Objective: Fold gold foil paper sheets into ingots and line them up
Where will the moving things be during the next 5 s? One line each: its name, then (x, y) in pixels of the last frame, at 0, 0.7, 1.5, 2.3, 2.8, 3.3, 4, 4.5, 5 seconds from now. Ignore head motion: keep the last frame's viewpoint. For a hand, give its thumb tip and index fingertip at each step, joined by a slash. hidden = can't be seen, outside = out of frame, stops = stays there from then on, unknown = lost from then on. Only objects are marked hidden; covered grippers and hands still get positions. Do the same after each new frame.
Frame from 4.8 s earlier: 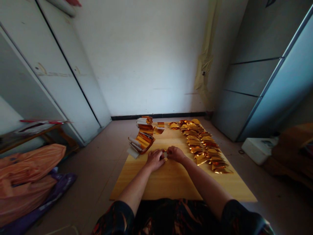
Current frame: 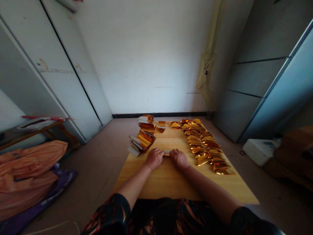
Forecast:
left hand: (162, 155)/(163, 156) (161, 151)/(162, 150) (161, 150)/(161, 150) (161, 152)/(164, 153) stops
right hand: (172, 156)/(171, 157) (174, 150)/(173, 151) (173, 150)/(173, 150) (173, 151)/(171, 153) (167, 153)/(171, 149) unknown

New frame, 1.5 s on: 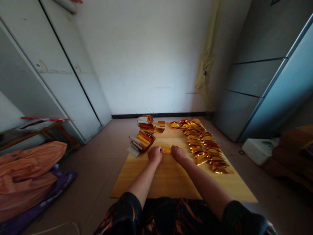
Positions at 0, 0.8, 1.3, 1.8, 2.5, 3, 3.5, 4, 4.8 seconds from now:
right hand: (173, 150)/(173, 150) (172, 151)/(171, 153) (166, 153)/(171, 149) unknown

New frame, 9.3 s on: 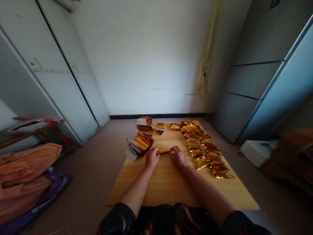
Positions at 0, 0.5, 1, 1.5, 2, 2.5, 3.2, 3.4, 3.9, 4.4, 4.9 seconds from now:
folded gold foil ingot: (164, 151) (170, 143) (176, 131) stops
left hand: (157, 154)/(159, 151) (163, 143)/(165, 144) (171, 133)/(172, 135) (170, 132)/(172, 134) (171, 132)/(171, 134) (172, 133)/(172, 133) (167, 145)/(169, 145) (165, 148)/(167, 145) (151, 145)/(150, 144) (147, 149)/(144, 146) (146, 147)/(144, 148)
right hand: (172, 154)/(170, 152) (174, 157)/(171, 158) (176, 162)/(174, 164) (175, 163)/(173, 165) (175, 164)/(172, 165) (175, 164)/(172, 165) (175, 164)/(172, 166) (175, 164)/(172, 166) (174, 164)/(172, 166) (174, 164)/(172, 166) (167, 137)/(165, 136)

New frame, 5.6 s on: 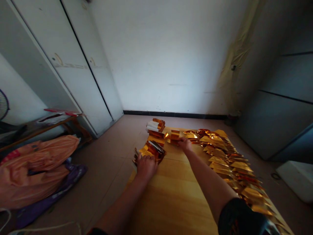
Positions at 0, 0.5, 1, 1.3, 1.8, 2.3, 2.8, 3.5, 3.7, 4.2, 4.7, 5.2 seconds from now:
curled gold foil sheet: (173, 136) (154, 131) (157, 137) stops
gold foil sheet with pale back: hidden hidden hidden hidden hidden hidden hidden (181, 177) (181, 177) (182, 171) (186, 184) (184, 182)
left hand: (156, 161)/(153, 161) (157, 160)/(153, 161) (156, 160)/(153, 161) (156, 160)/(153, 161) (157, 159)/(155, 158) (161, 155)/(154, 154) (157, 155)/(157, 158) (166, 175)/(174, 177) (165, 181)/(173, 181) (178, 174)/(186, 171) (181, 198)/(188, 182) (179, 190)/(184, 189)
right hand: (179, 142)/(176, 140) (162, 140)/(157, 134) (173, 145)/(165, 143) (180, 158)/(173, 158) (179, 171)/(177, 173) (180, 175)/(178, 179) (181, 178)/(180, 182) (196, 175)/(192, 162) (197, 182)/(189, 174) (183, 184)/(179, 172) (190, 192)/(189, 183) (196, 197)/(191, 191)

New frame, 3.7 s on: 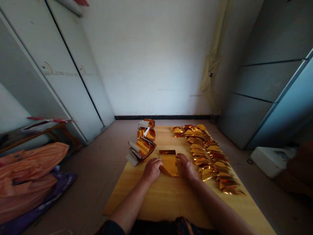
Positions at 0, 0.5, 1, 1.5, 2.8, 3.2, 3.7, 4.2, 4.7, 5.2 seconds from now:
gold foil sheet with pale back: (168, 163) (168, 155) (172, 166) (171, 165) (171, 163) (171, 163) (170, 162) stops
left hand: (156, 168)/(163, 167) (165, 156)/(171, 154) (169, 178)/(174, 165) (167, 172)/(171, 171) (165, 166)/(166, 160) (164, 164)/(166, 160) (163, 163)/(165, 161) (162, 164)/(165, 161) (163, 165)/(165, 164) (164, 169)/(165, 164)
right hand: (181, 164)/(175, 159) (169, 164)/(166, 156) (175, 169)/(174, 165) (180, 174)/(176, 170) (177, 161)/(177, 157) (177, 158)/(175, 158) (177, 157)/(175, 157) (176, 157)/(176, 157) (176, 158)/(175, 158) (169, 168)/(172, 161)

